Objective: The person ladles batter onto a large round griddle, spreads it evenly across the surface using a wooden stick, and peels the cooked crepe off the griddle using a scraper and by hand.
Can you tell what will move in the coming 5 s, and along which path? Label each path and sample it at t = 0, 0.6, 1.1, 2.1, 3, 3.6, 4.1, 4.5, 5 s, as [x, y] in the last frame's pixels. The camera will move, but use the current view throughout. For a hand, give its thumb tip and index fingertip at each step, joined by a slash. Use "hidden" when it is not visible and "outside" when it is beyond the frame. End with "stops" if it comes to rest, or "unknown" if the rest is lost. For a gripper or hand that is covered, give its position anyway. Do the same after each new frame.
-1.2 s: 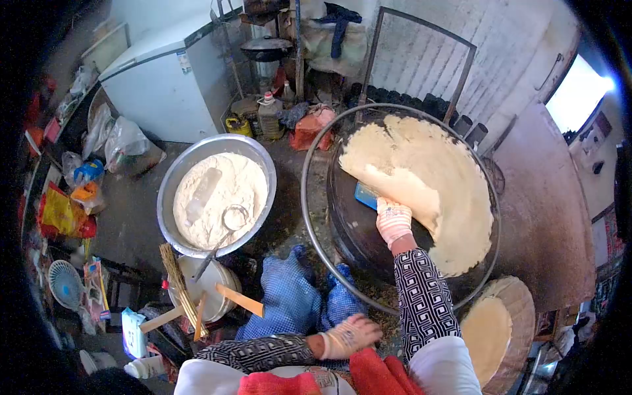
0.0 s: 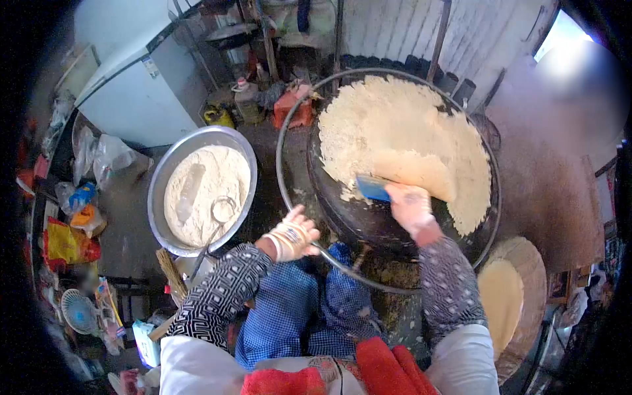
blue scraper: [374, 188] [376, 208] [368, 151] hidden [486, 252] outside outside stops
large ragged-edged crepe: [405, 148] [406, 150] [417, 141] [423, 159] [423, 206] [416, 255] [363, 376] [372, 253] [359, 263]
round black griddle with metal ring: [397, 170] [400, 168] [396, 174] [391, 193] [405, 202] [387, 221] [359, 293] [369, 242] [365, 241]
left hand: [316, 254]/[311, 239] [309, 228]/[309, 208] [362, 307]/[368, 286] [332, 305]/[337, 289] [325, 338]/[333, 325] [322, 344]/[316, 337] outside [282, 330]/[277, 328] [302, 353]/[296, 343]
right hand: [396, 198]/[389, 191] [395, 213]/[390, 202] [382, 167]/[384, 158] [405, 172]/[407, 168] [487, 266]/[490, 260] outside outside [351, 374]/[364, 366] [358, 308]/[358, 307]

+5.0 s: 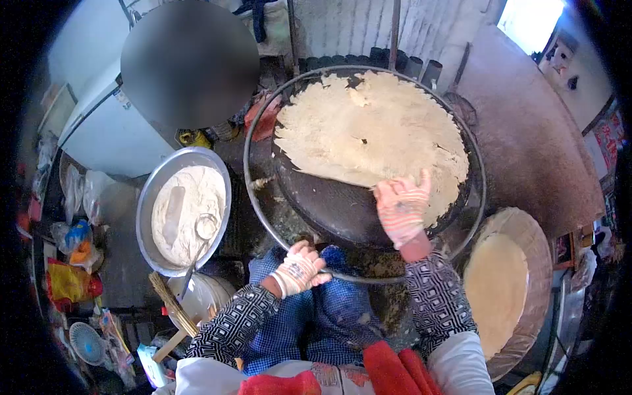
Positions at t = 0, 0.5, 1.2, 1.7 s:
large ragged-edged crepe: [373, 138] [381, 144] [415, 119] [403, 153]
left hand: [327, 278]/[319, 268] [326, 237]/[319, 209] [397, 134]/[399, 136] [376, 236]/[391, 217]
right hand: [382, 191]/[381, 190] [388, 232]/[396, 195] [448, 165]/[450, 157] [431, 271]/[426, 264]

